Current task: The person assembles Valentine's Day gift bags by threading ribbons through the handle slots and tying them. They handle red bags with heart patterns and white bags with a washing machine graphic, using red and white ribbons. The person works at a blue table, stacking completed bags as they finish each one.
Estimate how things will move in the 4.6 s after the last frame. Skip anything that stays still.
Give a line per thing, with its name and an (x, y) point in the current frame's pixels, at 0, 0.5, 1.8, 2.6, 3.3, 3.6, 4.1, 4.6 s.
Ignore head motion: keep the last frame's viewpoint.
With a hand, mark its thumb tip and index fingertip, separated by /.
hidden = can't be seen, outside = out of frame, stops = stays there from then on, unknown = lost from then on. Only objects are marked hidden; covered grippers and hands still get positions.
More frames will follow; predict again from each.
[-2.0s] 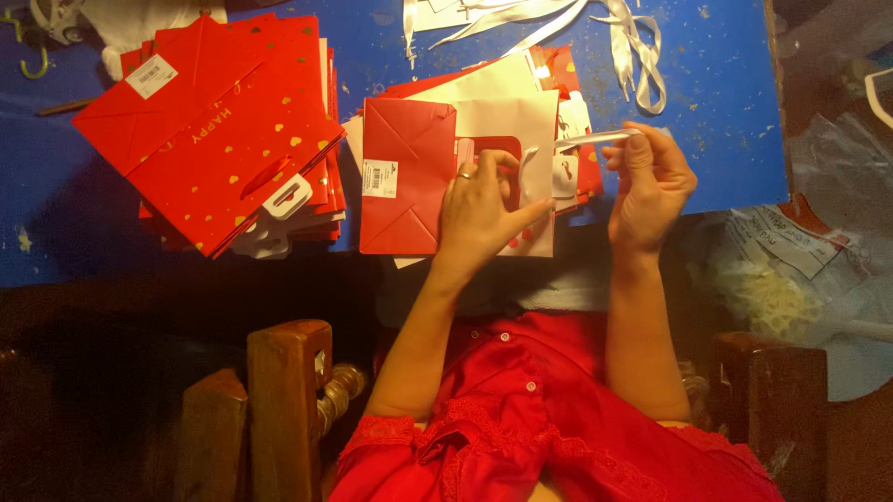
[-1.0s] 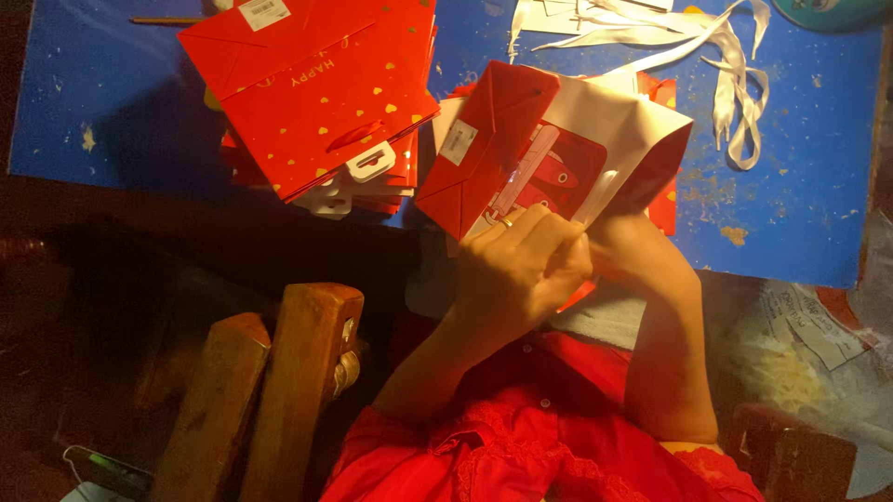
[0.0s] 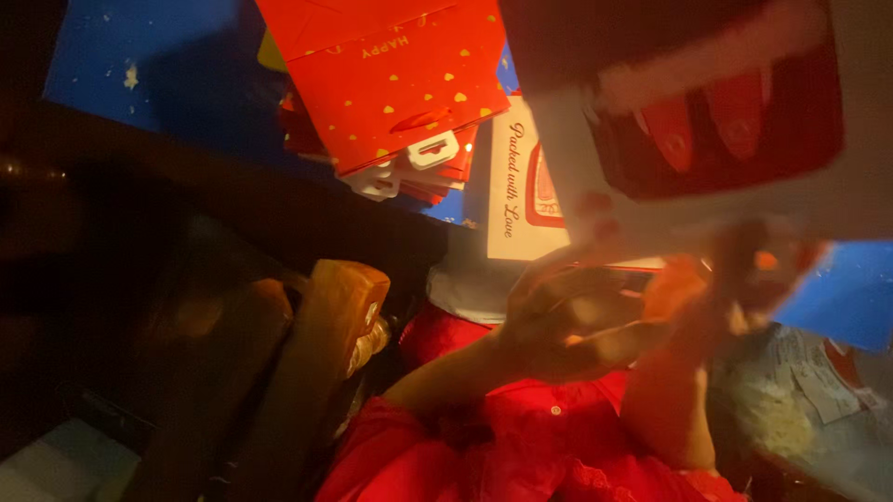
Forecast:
white and red gift bag with fish tin print: (684, 105) (387, 40) stops
white satin ribbon: (481, 147) (380, 105) stops
white satin ribbon: hidden hidden (789, 158) (784, 160) (711, 189) (701, 191) (690, 197) (621, 224)
left hand: (645, 329)/(661, 329) (553, 319)/(537, 326) (634, 258)/(635, 185) (637, 255)/(640, 198) (618, 240)/(634, 189) (608, 238)/(629, 189) (619, 234)/(614, 229) (597, 200)/(597, 196)
right hand: (731, 238)/(730, 224) (453, 213)/(421, 198) (756, 189)/(765, 187) (826, 205)/(852, 190) (643, 235)/(648, 228) (632, 248)/(642, 239) (631, 244)/(643, 233) (660, 244)/(674, 241)

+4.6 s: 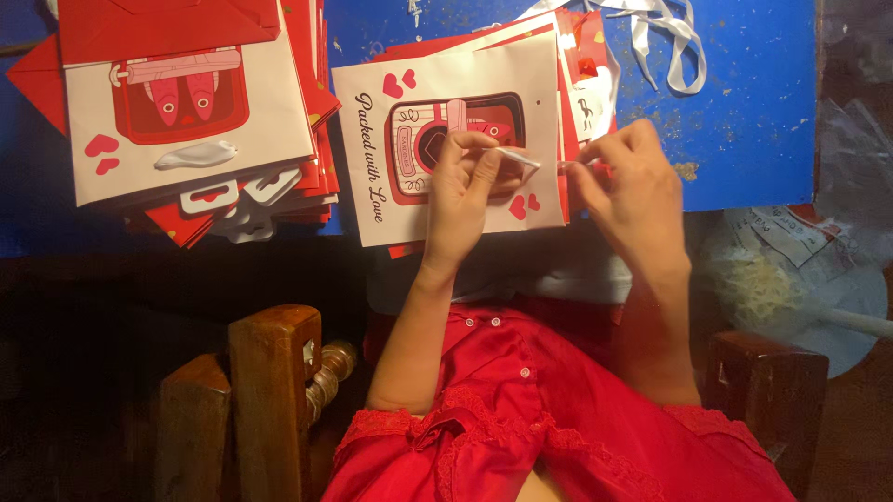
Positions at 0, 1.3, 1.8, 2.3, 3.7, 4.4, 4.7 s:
white satin ribbon: (527, 163) (511, 195) (502, 168) (475, 185) (516, 151) stops
left hand: (495, 148)/(495, 143) (480, 147)/(472, 102) (511, 172)/(500, 132) (432, 142)/(416, 104) (506, 98)/(504, 63) (506, 109)/(499, 91) (514, 114)/(506, 90)
right hand: (572, 168)/(584, 160) (542, 175)/(538, 164) (538, 177)/(540, 167) (538, 180)/(531, 169) (552, 162)/(565, 108) (548, 124)/(551, 82) (538, 130)/(530, 95)

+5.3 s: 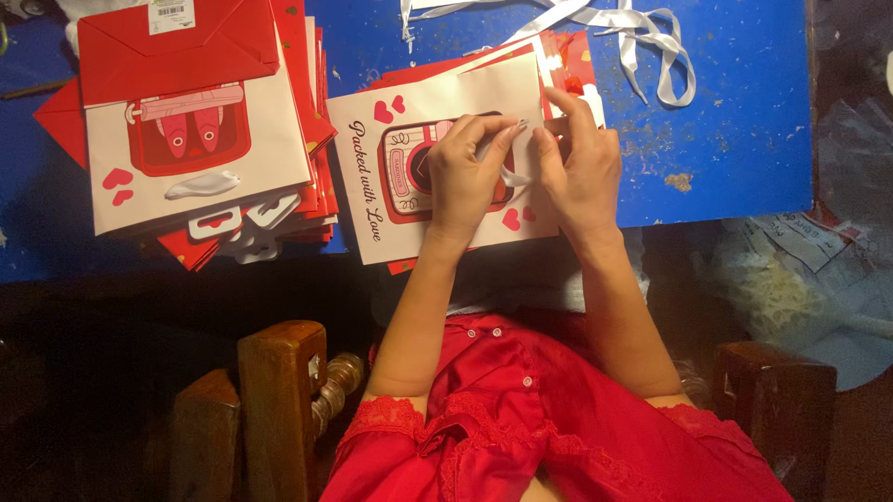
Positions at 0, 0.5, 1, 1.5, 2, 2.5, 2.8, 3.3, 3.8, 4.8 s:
white satin ribbon: (511, 177) (509, 181) (506, 189) (509, 186) (527, 127) (492, 165) (496, 164) (499, 168) (496, 148) (574, 131)
left hand: (515, 130)/(512, 120) (513, 133)/(509, 128) (516, 133)/(507, 131) (515, 135)/(515, 129) (508, 138)/(513, 119) (496, 129)/(499, 98) (487, 126)/(470, 67) (491, 144)/(466, 113) (477, 129)/(474, 95) (526, 169)/(501, 121)
right hand: (537, 133)/(546, 98) (549, 130)/(541, 107) (532, 137)/(532, 121) (540, 129)/(540, 119) (612, 90)/(605, 88) (555, 138)/(553, 113) (540, 133)/(546, 116) (538, 131)/(547, 123) (549, 130)/(555, 125) (637, 114)/(629, 111)

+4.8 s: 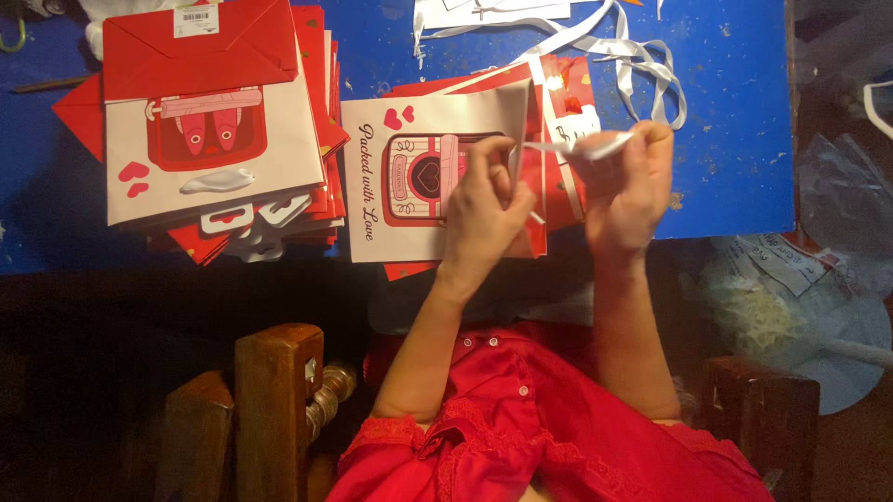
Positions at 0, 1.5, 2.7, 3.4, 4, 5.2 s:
white and red gift bag with fish tin print: (441, 176) (476, 183) (485, 151) stops
white satin ribbon: (572, 149) (560, 192) hidden hidden hidden hidden
white satin ribbon: hidden hidden (626, 59) (720, 68) (668, 138) (655, 161)
left hand: (525, 184)/(503, 137) (484, 276)/(447, 282) (539, 196)/(536, 177) (575, 200)/(534, 177) (581, 203)/(540, 161) (551, 206)/(539, 172)
right hand: (632, 135)/(624, 133) (587, 175)/(589, 157) (631, 24)/outside (809, 139)/(833, 125) (584, 165)/(591, 152) (556, 188)/(563, 179)

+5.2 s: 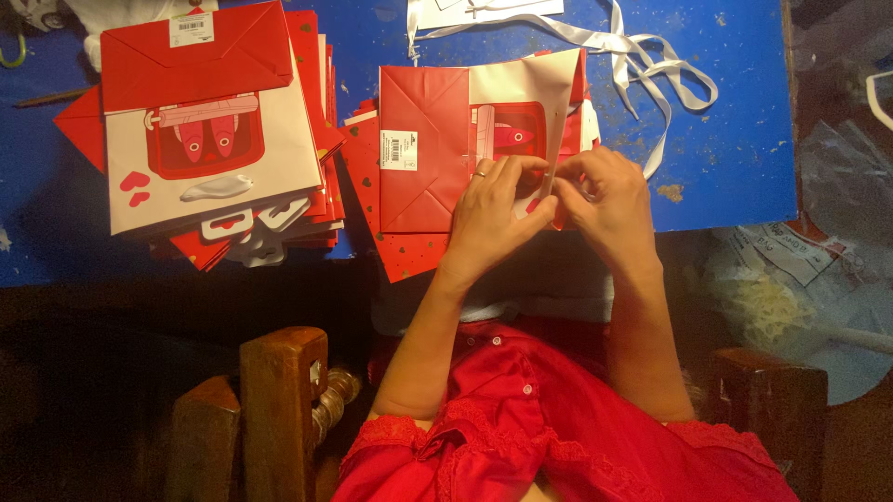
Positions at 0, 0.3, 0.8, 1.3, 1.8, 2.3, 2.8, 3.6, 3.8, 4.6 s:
white satin ribbon: (654, 153) (652, 152) (653, 151) (649, 150) (644, 154) (622, 149) (617, 152) (540, 169) (536, 169) (521, 193)
left hand: (551, 202)/(538, 168) (542, 183)/(538, 168) (551, 177)/(539, 176) (529, 159)/(523, 160) (535, 166)/(528, 163) (537, 165)/(525, 129) (547, 167)/(544, 149) (539, 175)/(542, 145) (545, 174)/(549, 144) (540, 174)/(534, 172)
right hand: (556, 183)/(562, 174) (564, 181)/(566, 168) (564, 180)/(573, 167) (564, 180)/(571, 165) (565, 184)/(567, 165) (574, 182)/(568, 166) (571, 169)/(568, 159) (570, 168)/(567, 164) (569, 167)/(566, 161) (572, 175)/(561, 166)

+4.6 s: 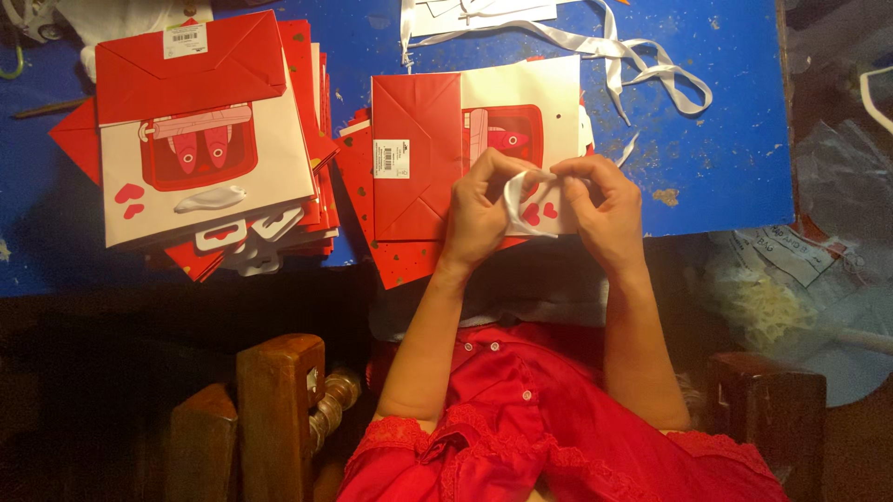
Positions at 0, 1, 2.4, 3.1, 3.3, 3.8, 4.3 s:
white and red gift bag with fish tin print: (477, 153) (479, 153) (476, 154) (475, 155) (469, 158) (459, 163) (456, 164)
white satin ribbon: (518, 198) (488, 205) (470, 239) (508, 209) (504, 208) (508, 202) (497, 217)
left hand: (536, 180)/(530, 178) (424, 174)/(438, 166) (367, 248)/(387, 234) (518, 148)/(514, 151) (526, 149)/(528, 142) (524, 142)/(524, 134) (522, 136)/(513, 137)
right hand: (569, 179)/(558, 170) (569, 176)/(557, 171) (568, 177)/(556, 174) (562, 137)/(565, 108) (552, 149)/(558, 114) (547, 169)/(544, 122) (547, 144)/(534, 130)

